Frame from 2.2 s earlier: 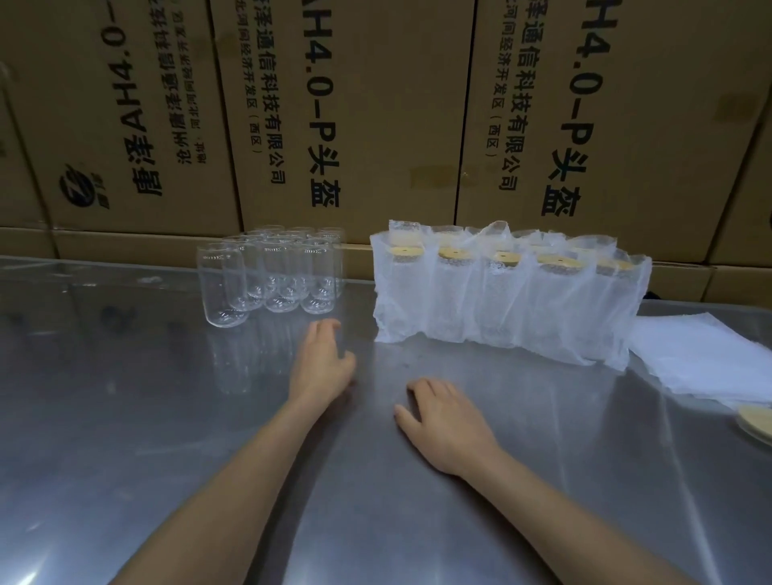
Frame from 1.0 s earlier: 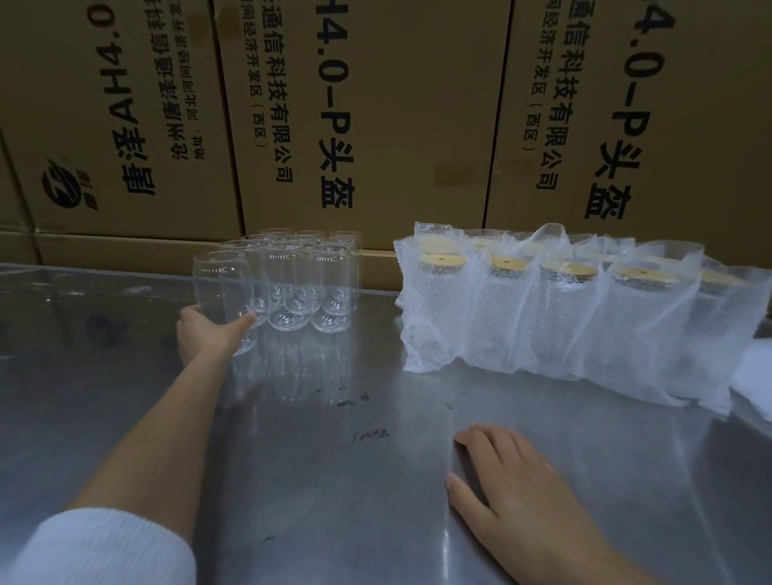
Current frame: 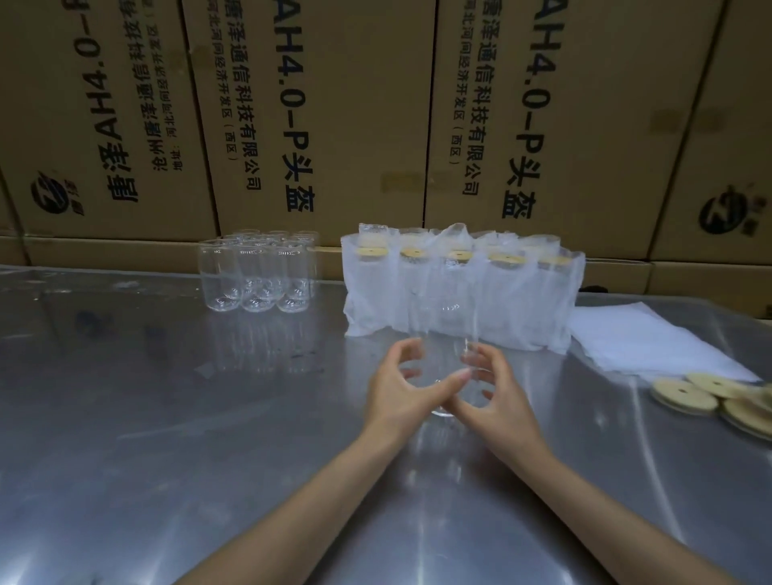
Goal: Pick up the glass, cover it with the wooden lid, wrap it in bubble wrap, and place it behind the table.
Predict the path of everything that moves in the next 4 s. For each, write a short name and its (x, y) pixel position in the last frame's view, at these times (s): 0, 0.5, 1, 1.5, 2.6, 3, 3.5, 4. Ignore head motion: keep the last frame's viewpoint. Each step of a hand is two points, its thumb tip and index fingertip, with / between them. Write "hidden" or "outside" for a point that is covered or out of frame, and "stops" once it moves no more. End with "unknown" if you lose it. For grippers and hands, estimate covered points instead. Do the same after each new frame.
clear drinking glass: (443, 352) (497, 368) (506, 376) (518, 383) stops
round wooden lid: (684, 396) (684, 396) (684, 396) (684, 396) (572, 393) (556, 395) (536, 297) (514, 313)
left hand: (466, 373)/(425, 341) (515, 391)/(467, 354) (519, 406)/(475, 358) (521, 410)/(477, 362) (529, 421)/(482, 363) stops
right hand: (432, 394)/(463, 348) (491, 414)/(504, 359) (480, 422)/(503, 362) (600, 397)/(608, 373) (557, 390)/(556, 379) (542, 394)/(543, 384) (521, 301)/(521, 282) (491, 330)/(499, 305)

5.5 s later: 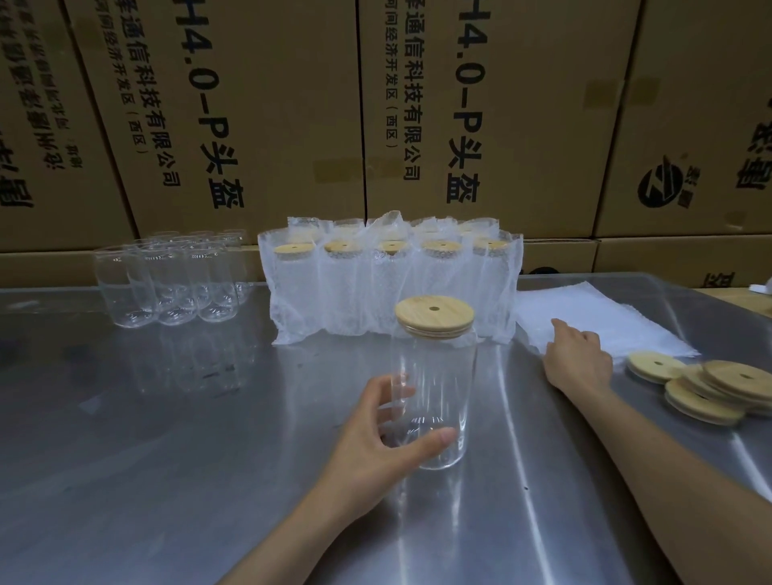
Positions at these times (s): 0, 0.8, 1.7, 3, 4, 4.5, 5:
clear drinking glass: (434, 392) (436, 393) (433, 399) (430, 373) (424, 383) (413, 386) (411, 388)
round wooden lid: (434, 315) (435, 315) (430, 315) (499, 348) (495, 365) (484, 383) (483, 386)
bubble wrap bag: (597, 321) (578, 310) (381, 325) (293, 413) (294, 409) (297, 405) (247, 478)
left hand: (458, 435)/(418, 377) (453, 437)/(418, 377) (322, 359)/(319, 303) (337, 398)/(340, 415) (361, 358)/(364, 362) (387, 364)/(390, 338) (341, 363)/(354, 376)
right hand: (556, 343)/(558, 320) (591, 322)/(597, 338) (482, 331)/(465, 310) (466, 347)/(456, 334) (452, 355)/(469, 350) (452, 352)/(455, 360) (451, 357)/(461, 362)

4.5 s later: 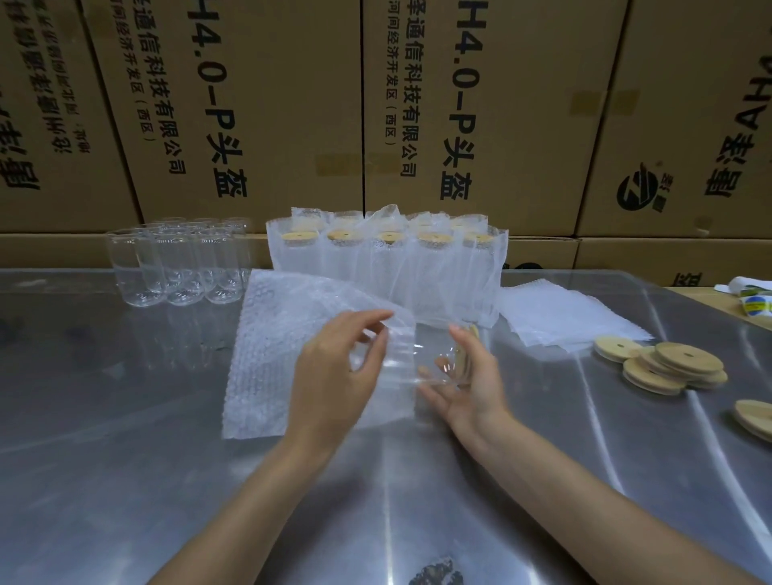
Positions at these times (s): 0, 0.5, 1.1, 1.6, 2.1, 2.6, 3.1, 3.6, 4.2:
clear drinking glass: (407, 356) (405, 357) (394, 365) (410, 350) (412, 356) (405, 361) (390, 311) (451, 340) (413, 364)
round wooden lid: (468, 353) (467, 356) (454, 361) (471, 355) (475, 358) (470, 354) (436, 267) (497, 287) (411, 315)
bubble wrap bag: (316, 356) (268, 421) (292, 364) (362, 346) (400, 349) (393, 364) (378, 326) (438, 347) (413, 368)
left hand: (387, 331)/(390, 309) (346, 334)/(356, 346) (347, 342)/(355, 293) (299, 302)/(269, 275) (360, 336)/(364, 339) (369, 353)/(369, 338) (379, 331)/(374, 318) (457, 397)/(435, 356) (443, 392)/(396, 293)
right hand: (441, 326)/(443, 335) (440, 331)/(448, 337) (420, 336)/(429, 342) (445, 326)/(442, 334) (449, 328)/(445, 337) (433, 323)/(421, 326) (390, 344)/(361, 351) (470, 284)/(457, 284) (386, 368)/(414, 285)

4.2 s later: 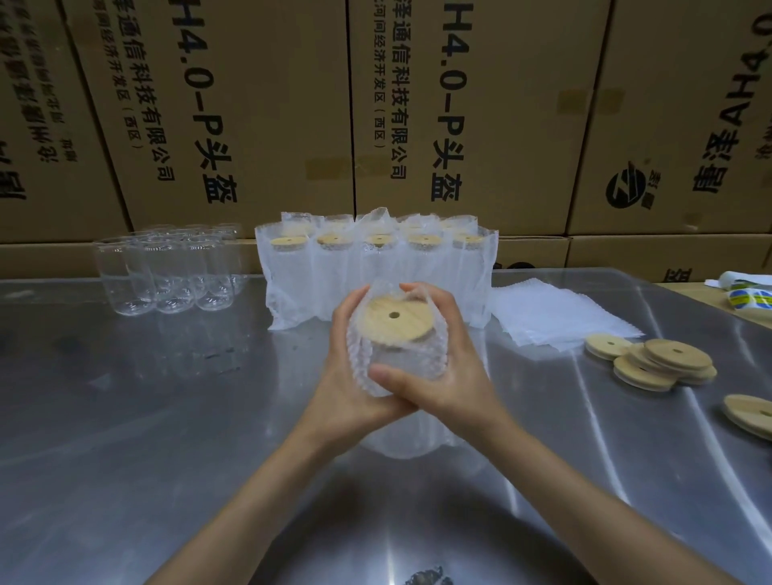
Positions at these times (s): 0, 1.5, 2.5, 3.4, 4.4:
clear drinking glass: (399, 368) (492, 294) (485, 295) stops
round wooden lid: (396, 318) (495, 251) (487, 250) stops
bubble wrap bag: (399, 372) (492, 290) (485, 292) stops
left hand: (430, 396)/(382, 296) (395, 385)/(364, 329) (395, 387)/(360, 333) (232, 323)/(206, 304) (200, 278)/(207, 263)
right hand: (371, 373)/(399, 288) (464, 303)/(521, 280) (460, 306)/(518, 289) (324, 373)/(339, 360) (322, 373)/(329, 356)

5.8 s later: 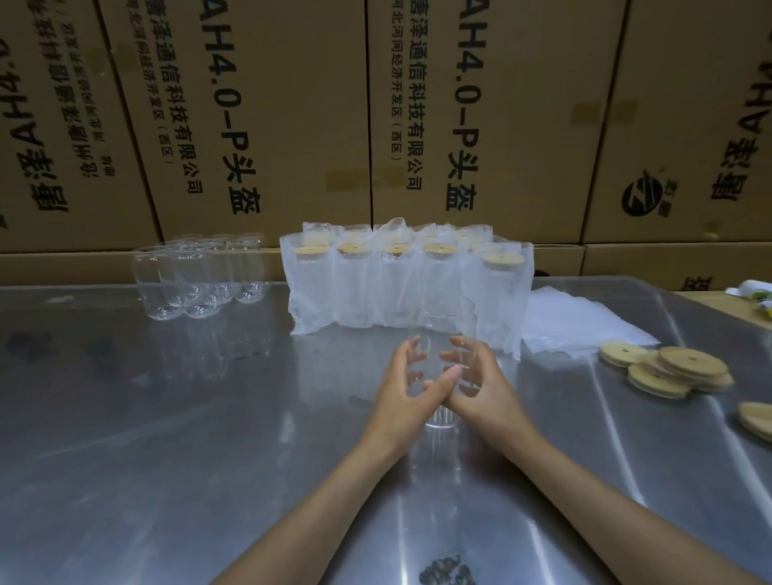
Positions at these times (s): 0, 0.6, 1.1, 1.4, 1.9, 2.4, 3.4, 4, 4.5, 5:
round wooden lid: (692, 362) (692, 362) (655, 356) (607, 358) (572, 325) (449, 297) (449, 307) stops
right hand: (421, 387)/(445, 341) (597, 346)/(636, 324) (627, 353)/(643, 341) (577, 361)/(588, 346) (544, 325)/(550, 310) (426, 301)/(422, 289) (433, 331)/(432, 304) (534, 361)/(536, 350) (542, 355)/(543, 350) (576, 323)/(575, 317)

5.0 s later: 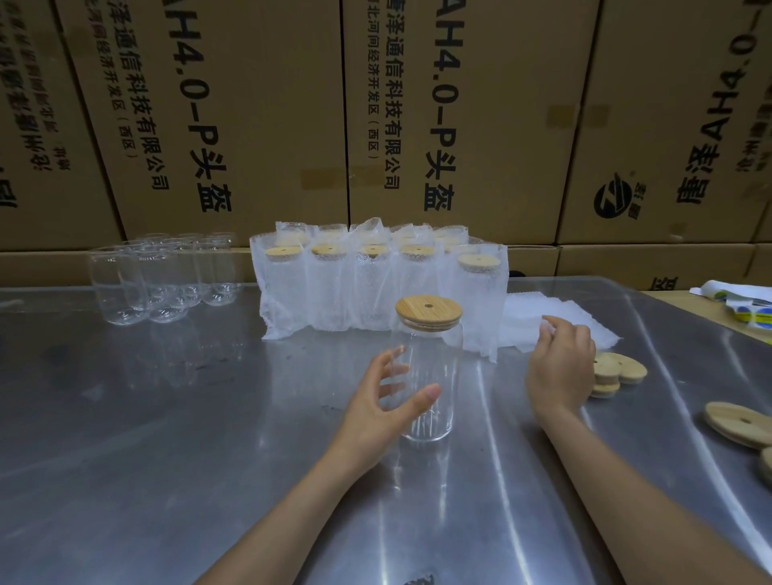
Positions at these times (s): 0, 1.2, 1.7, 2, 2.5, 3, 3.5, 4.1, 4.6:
clear drinking glass: (427, 378) (423, 385) (428, 373) (442, 367) (400, 365) (389, 368) (382, 375) (401, 365) (402, 362)
round wooden lid: (428, 311) (429, 317) (438, 309) (473, 311) (460, 348) (450, 365) (440, 376) (458, 375) (461, 365)
bubble wrap bag: (549, 320) (354, 304) (267, 376) (271, 397) (277, 407) (288, 378) (327, 375) (385, 368) (385, 372)
left hand: (435, 391)/(410, 346) (327, 341)/(331, 326) (322, 369)/(318, 340) (348, 398)/(327, 366) (339, 364)/(323, 398) (336, 330)/(344, 331) (390, 342)/(396, 314) (354, 336)/(357, 348) (360, 349)/(362, 340)
right hand: (551, 326)/(550, 320) (445, 309)/(447, 290) (400, 341)/(447, 295) (433, 318)/(481, 303) (440, 329)/(442, 323) (417, 342)/(425, 344) (421, 346)/(408, 353) (434, 347)/(422, 348) (427, 341)/(410, 344)

